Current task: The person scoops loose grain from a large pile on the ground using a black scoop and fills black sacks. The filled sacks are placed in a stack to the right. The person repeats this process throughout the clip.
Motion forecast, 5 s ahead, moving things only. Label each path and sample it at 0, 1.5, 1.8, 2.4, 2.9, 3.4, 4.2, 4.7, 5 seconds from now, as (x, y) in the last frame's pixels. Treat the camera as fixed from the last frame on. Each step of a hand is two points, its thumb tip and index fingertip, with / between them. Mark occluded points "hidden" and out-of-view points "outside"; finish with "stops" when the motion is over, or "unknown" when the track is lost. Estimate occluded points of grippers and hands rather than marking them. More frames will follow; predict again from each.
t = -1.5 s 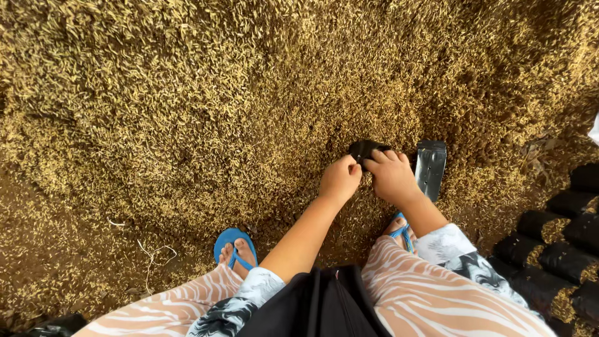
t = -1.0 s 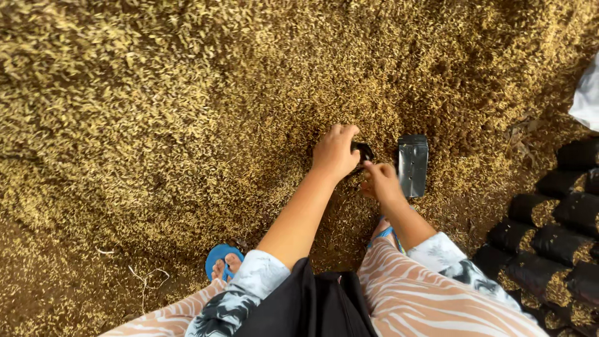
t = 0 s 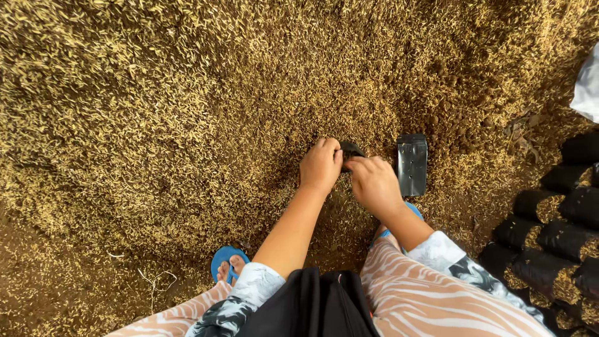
small black plastic planting bag: (350, 154) (344, 163) stops
left hand: (340, 152)/(335, 151) (336, 165)/(322, 157) (346, 178)/(321, 161) (334, 169)/(327, 175) (339, 175)/(327, 180) (341, 174)/(329, 182) (336, 176)/(329, 183) (334, 168)/(327, 175) (334, 174)/(326, 183)
right hand: (356, 175)/(350, 161) (366, 166)/(362, 151) (378, 145)/(374, 139) (351, 156)/(356, 148) (342, 129)/(346, 99) (358, 130)/(359, 118) (355, 186)/(338, 165) (367, 164)/(357, 159) (368, 150)/(355, 122)

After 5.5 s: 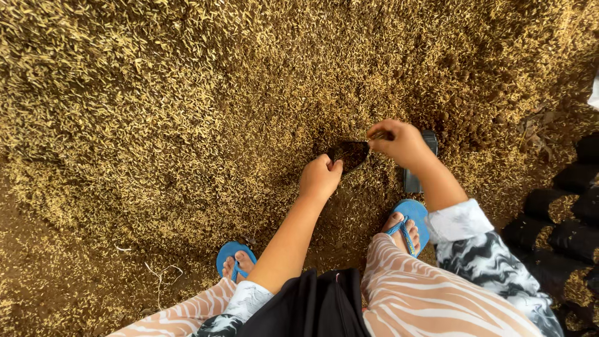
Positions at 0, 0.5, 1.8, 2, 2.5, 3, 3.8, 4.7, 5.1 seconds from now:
small black plastic planting bag: (349, 155) (350, 151) (342, 155) (349, 154) (335, 156) (350, 154) stops
left hand: (340, 163)/(331, 175) (335, 160)/(331, 169) (337, 163)/(330, 172) (337, 162)/(331, 171) (337, 163)/(331, 170) (342, 164)/(330, 175) (339, 155)/(330, 160) (336, 166)/(330, 177) (344, 152)/(331, 148)
right hand: (372, 147)/(370, 136) (364, 181)/(345, 158) (303, 93)/(289, 79) (338, 94)/(329, 82) (297, 130)/(290, 106) (362, 112)/(357, 90) (365, 145)/(356, 138) (361, 180)/(344, 158) (370, 145)/(360, 130)

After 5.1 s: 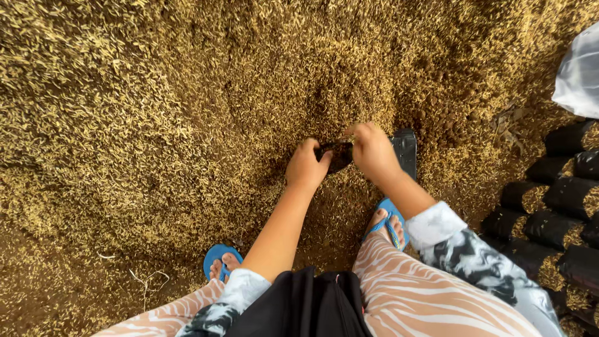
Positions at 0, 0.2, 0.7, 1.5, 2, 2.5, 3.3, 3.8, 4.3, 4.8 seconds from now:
small black plastic planting bag: (335, 156) (337, 156) (335, 156) (334, 156) (335, 156) (340, 158) (330, 162) (325, 164) (333, 160) (328, 163)
left hand: (330, 151)/(318, 148) (327, 152)/(322, 149) (329, 162)/(315, 172) (329, 170)/(323, 176) (323, 148)/(320, 149) (335, 144)/(330, 139) (320, 164)/(314, 170) (316, 164)/(313, 171) (321, 153)/(315, 153) (316, 159)/(311, 164)
right hand: (355, 144)/(345, 130) (353, 134)/(351, 104) (350, 140)/(349, 130) (349, 183)/(329, 159) (339, 160)/(354, 153) (361, 141)/(359, 125) (349, 158)/(333, 144) (345, 177)/(324, 160) (360, 151)/(348, 136) (340, 161)/(333, 150)

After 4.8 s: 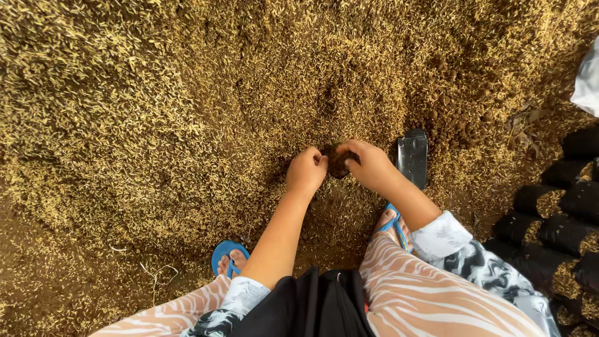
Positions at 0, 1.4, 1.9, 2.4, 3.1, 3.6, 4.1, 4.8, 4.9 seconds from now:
small black plastic planting bag: (337, 162) (342, 158) (341, 161) (339, 160) (337, 164) (334, 161) (330, 161) (465, 268) (481, 293)
left hand: (326, 158)/(320, 163) (334, 148)/(330, 147) (335, 159)/(323, 152) (335, 165)/(322, 177) (328, 158)/(320, 168) (326, 158)/(321, 164) (323, 158)/(317, 165) (496, 246)/(486, 243) (499, 259)/(490, 254)
right hand: (350, 161)/(343, 149) (343, 147)/(348, 137) (343, 162)/(359, 145) (347, 162)/(362, 146) (342, 154)/(342, 148) (336, 190)/(333, 161) (327, 178)/(326, 138) (453, 282)/(488, 263) (469, 302)/(504, 290)

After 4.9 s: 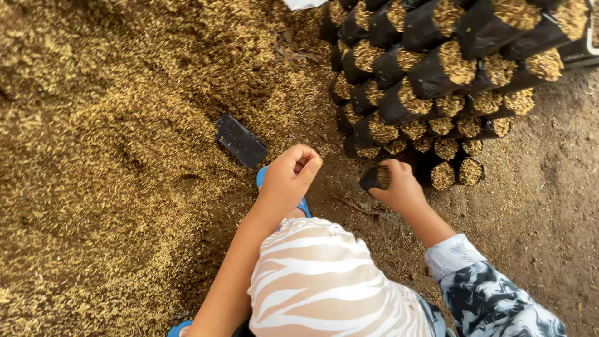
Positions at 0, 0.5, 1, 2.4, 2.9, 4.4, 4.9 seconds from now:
small black plastic planting bag: (376, 179) (407, 165) (409, 171) hidden hidden hidden hidden
small black plastic planting bag: (241, 141) (241, 141) (241, 141) (247, 143) (238, 142) (145, 193) (155, 195)
left hand: (318, 163)/(316, 163) (324, 165)/(321, 169) (328, 168)/(325, 169) (245, 166)/(245, 158) (239, 140)/(240, 142) (130, 198)/(137, 199) (160, 207)/(165, 210)
right hand: (372, 193)/(384, 163) (395, 172)/(426, 157) (382, 196)/(386, 177) (256, 135)/(257, 130) (248, 138)/(249, 134) (147, 170)/(154, 165) (140, 170)/(146, 168)

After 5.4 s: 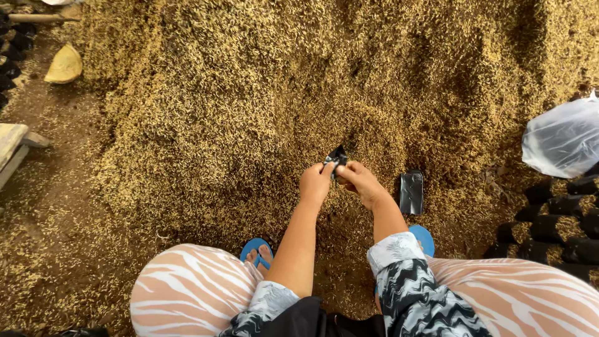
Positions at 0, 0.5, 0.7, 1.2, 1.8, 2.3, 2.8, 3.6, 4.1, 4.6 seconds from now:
small black plastic planting bag: (336, 159) (333, 161) (332, 167) (341, 160) (347, 168) (341, 175) (348, 184) (338, 166) (353, 173) (363, 171)
left hand: (332, 165)/(328, 181) (330, 162)/(327, 180) (323, 159)/(326, 171) (329, 169)/(326, 171) (332, 173)/(326, 158) (328, 174)/(327, 168) (332, 173)/(334, 169) (320, 167)/(323, 171) (338, 168)/(339, 165) (341, 179)/(348, 175)
right hand: (338, 167)/(339, 170) (335, 173)/(334, 174) (337, 174)/(339, 177) (354, 169)/(353, 172) (363, 176)/(363, 167) (350, 181)/(358, 170) (358, 181)/(356, 173) (342, 159)/(351, 166) (356, 155)/(357, 170) (373, 156)/(365, 161)

